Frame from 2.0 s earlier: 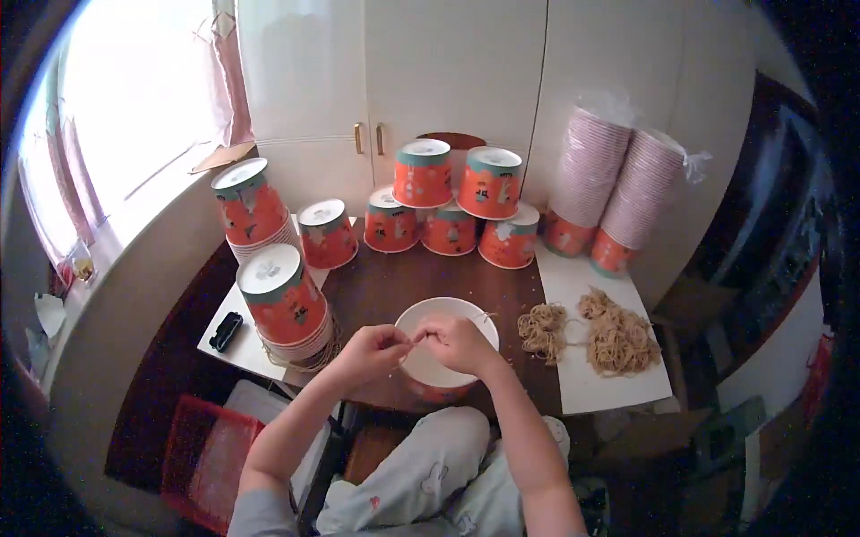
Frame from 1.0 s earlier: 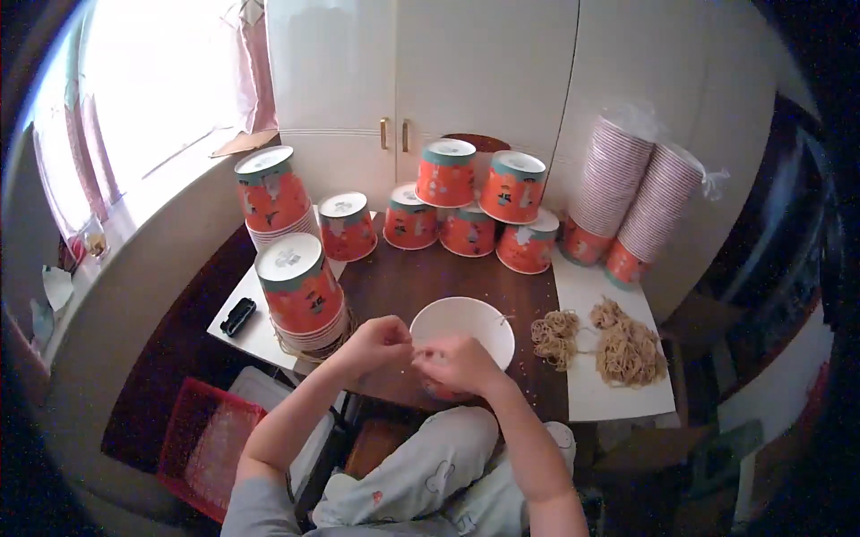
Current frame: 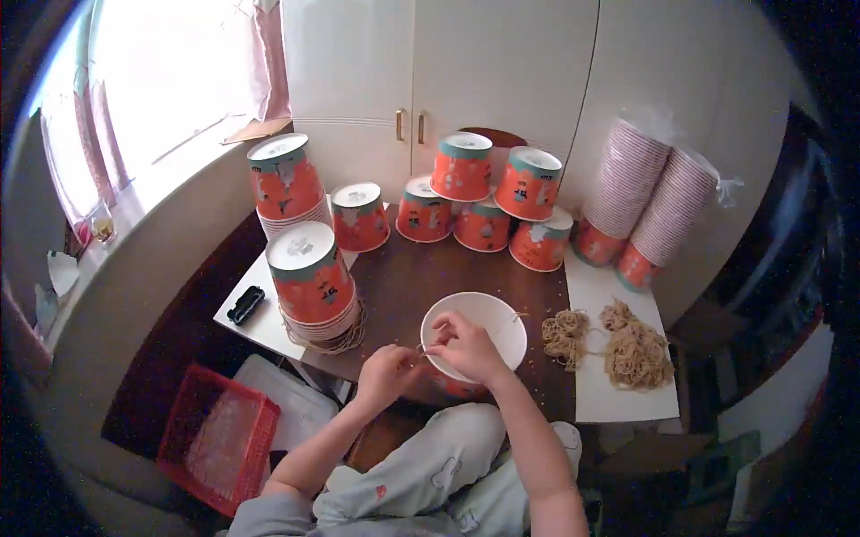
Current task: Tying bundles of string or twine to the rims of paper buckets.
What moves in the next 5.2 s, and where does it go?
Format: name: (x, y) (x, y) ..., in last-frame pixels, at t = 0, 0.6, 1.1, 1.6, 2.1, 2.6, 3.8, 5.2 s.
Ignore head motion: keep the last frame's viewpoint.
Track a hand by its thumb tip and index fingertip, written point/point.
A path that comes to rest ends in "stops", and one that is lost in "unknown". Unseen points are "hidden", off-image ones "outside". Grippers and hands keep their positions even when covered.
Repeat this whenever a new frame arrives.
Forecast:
piece of brown twine: (423, 353) (424, 345) (426, 346) (428, 346) (426, 346) (427, 346) (433, 346) (440, 339)
left hand: (419, 368)/(413, 360) (411, 347)/(413, 336) (419, 346)/(420, 340) (422, 346)/(426, 350) (423, 343)/(428, 348) (424, 351)/(423, 347) (430, 348)/(427, 347) (425, 347)/(423, 333)
right hand: (430, 347)/(438, 327) (430, 349)/(437, 330) (431, 349)/(439, 331) (433, 353)/(434, 343) (434, 349)/(435, 343) (436, 345)/(442, 341) (439, 347)/(439, 343) (445, 338)/(445, 339)

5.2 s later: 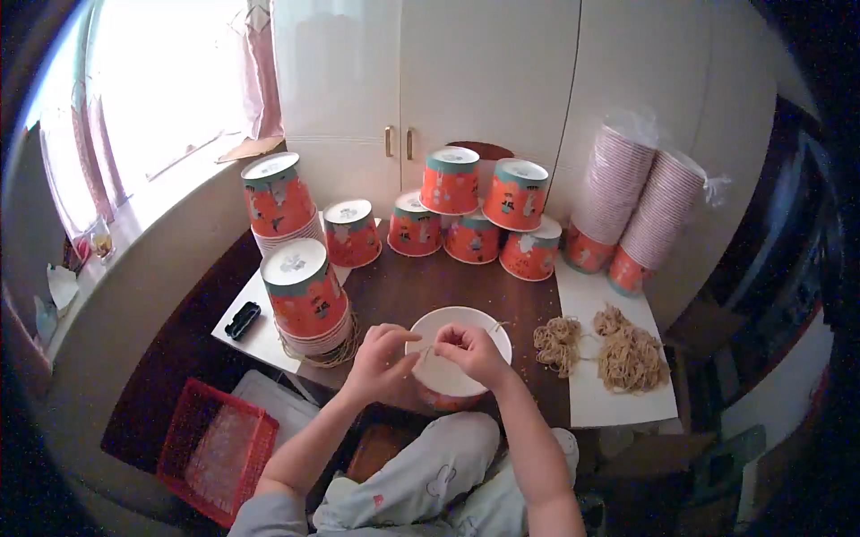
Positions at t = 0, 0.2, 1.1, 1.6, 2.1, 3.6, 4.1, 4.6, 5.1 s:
piece of brown twine: (430, 349) (431, 351) (434, 340) (439, 337) (412, 362) (410, 358) (406, 359) (410, 366) (427, 380)
left hand: (415, 357)/(412, 344) (424, 355)/(423, 343) (422, 355)/(418, 348) (412, 371)/(410, 365) (407, 369)/(404, 365) (406, 364)/(402, 357) (405, 370)/(400, 362) (404, 373)/(400, 365) (407, 356)/(408, 364)
right hand: (435, 348)/(435, 349) (434, 348)/(434, 348) (446, 330)/(456, 320) (470, 312)/(485, 307) (431, 354)/(425, 338) (415, 361)/(415, 354) (412, 363)/(412, 357) (415, 361)/(413, 352) (451, 393)/(447, 386)

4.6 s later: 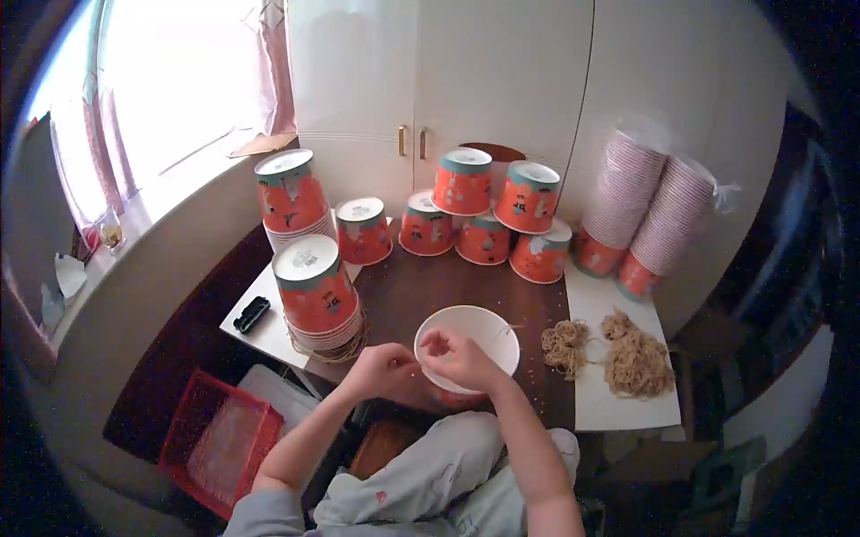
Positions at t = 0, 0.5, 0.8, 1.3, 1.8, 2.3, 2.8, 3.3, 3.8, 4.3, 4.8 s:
orange paper bucket with green band: (465, 356) (467, 353) (468, 356) (361, 237) (296, 229) (316, 267) (313, 276) stops
orange paper bucket with green band: (363, 231) (363, 231) (363, 231) (363, 231) (363, 231) (363, 231) (363, 231) (363, 231) (363, 231) (371, 229) (428, 219)
piece of brown twine: (419, 362) (437, 376) (437, 385) (371, 354) (307, 338) (321, 351) (333, 358) (320, 364) hidden hidden hidden
left hand: (414, 369)/(409, 361) (417, 353)/(417, 361) (425, 353)/(419, 370) (332, 303)/(327, 308) (272, 271)/(265, 271) (279, 297)/(278, 296) (298, 298)/(287, 269) (311, 283)/(307, 270) (392, 233)/(386, 223) (376, 223)/(372, 220) (407, 221)/(406, 218)
right hand: (425, 357)/(423, 349) (461, 390)/(456, 383) (456, 400)/(449, 397) (405, 394)/(407, 386) (334, 352)/(330, 341) (340, 375)/(333, 358) (348, 383)/(346, 372) (332, 385)/(326, 374) (583, 484)/(565, 489) (599, 432)/(573, 431) (615, 478)/(575, 482)

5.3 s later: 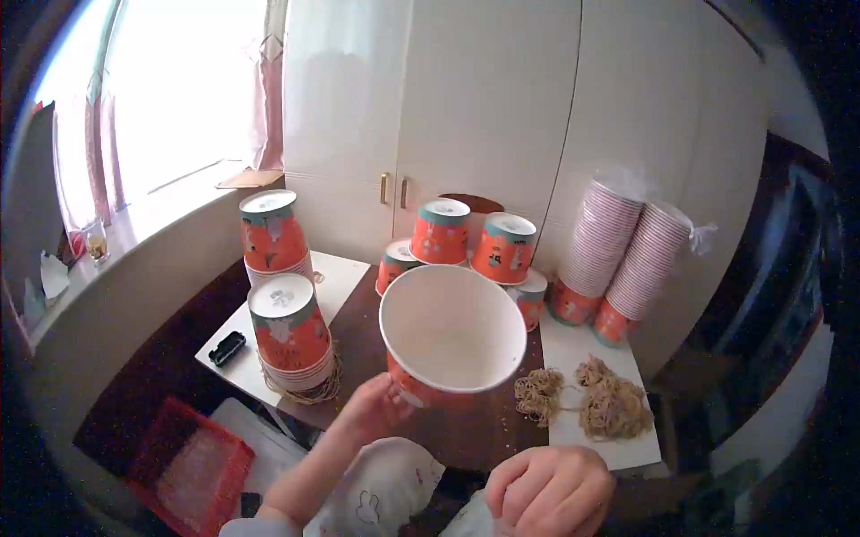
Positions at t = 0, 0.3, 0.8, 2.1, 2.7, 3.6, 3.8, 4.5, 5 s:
orange paper bucket with green band: (450, 337) (461, 353) (462, 359) (482, 411) stops
piece of brown twine: hidden hidden hidden hidden hidden (483, 345) (503, 339) (502, 376) (512, 356)
left hand: (407, 367)/(416, 370) (406, 397)/(423, 392) (408, 405)/(412, 397) (421, 412)/(421, 385) (428, 414)/(429, 389) (470, 389)/(468, 357) (479, 382)/(477, 362) (486, 405)/(490, 398) (462, 391)/(459, 388)
right hand: outside outside (555, 426)/(555, 404) (528, 384)/(532, 389) (558, 389)/(563, 394) (490, 341)/(489, 341) (510, 333)/(510, 333) (527, 320)/(523, 320) (531, 337)/(531, 342)

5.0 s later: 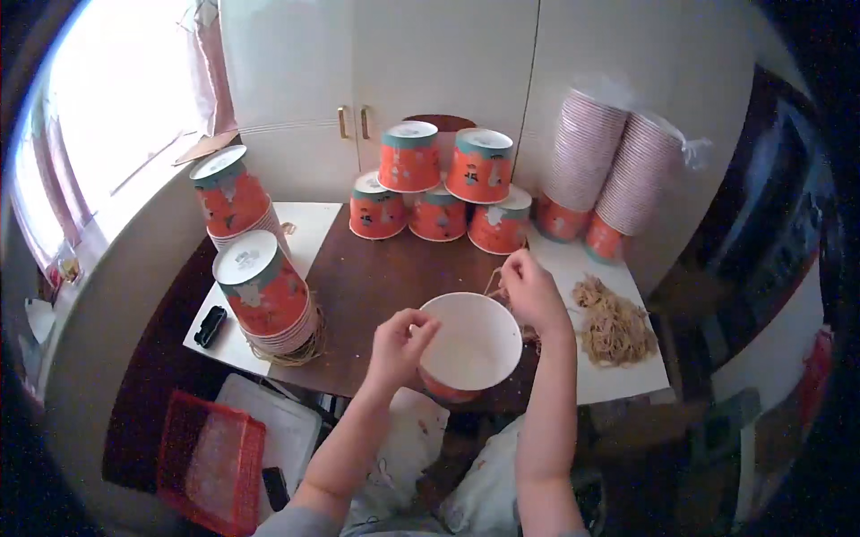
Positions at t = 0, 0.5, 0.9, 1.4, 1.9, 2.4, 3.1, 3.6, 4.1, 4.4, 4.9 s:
piece of brown twine: (489, 283) (425, 320) (426, 333) (413, 339) (410, 341) (412, 340) (406, 346) (422, 334) (420, 323) (410, 318) (412, 326)
left hand: (441, 328)/(437, 326) (433, 333)/(423, 330) (427, 338)/(415, 336) (401, 344)/(404, 337) (402, 348)/(405, 343) (407, 349)/(402, 347) (374, 322)/(377, 325) (422, 336)/(423, 334) (410, 326)/(411, 327) (405, 327)/(401, 327) (412, 334)/(403, 325)
right hand: (507, 260)/(507, 266) (428, 319)/(428, 314) (433, 335)/(432, 334) (424, 342)/(423, 343) (420, 343)/(420, 343) (420, 343)/(419, 343) (434, 334)/(427, 327) (436, 326)/(426, 326) (432, 323)/(432, 315) (421, 356)/(421, 349) (413, 334)/(413, 310)

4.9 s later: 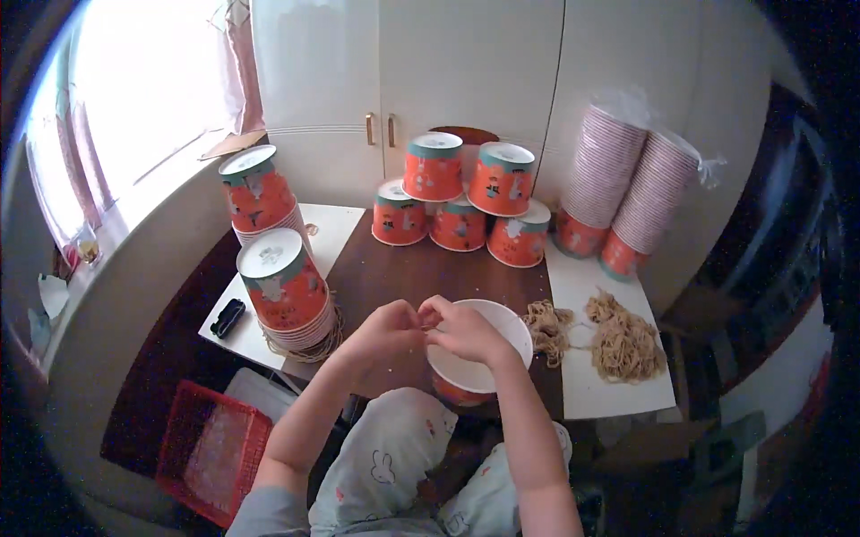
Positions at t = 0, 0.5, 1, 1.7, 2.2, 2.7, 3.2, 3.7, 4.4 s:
right hand: (425, 336)/(427, 313) (427, 335)/(430, 316) (429, 333)/(432, 317) (426, 335)/(431, 318) (432, 337)/(432, 326) (426, 340)/(426, 331) (428, 331)/(432, 327) (432, 338)/(434, 334) (426, 330)/(428, 328)

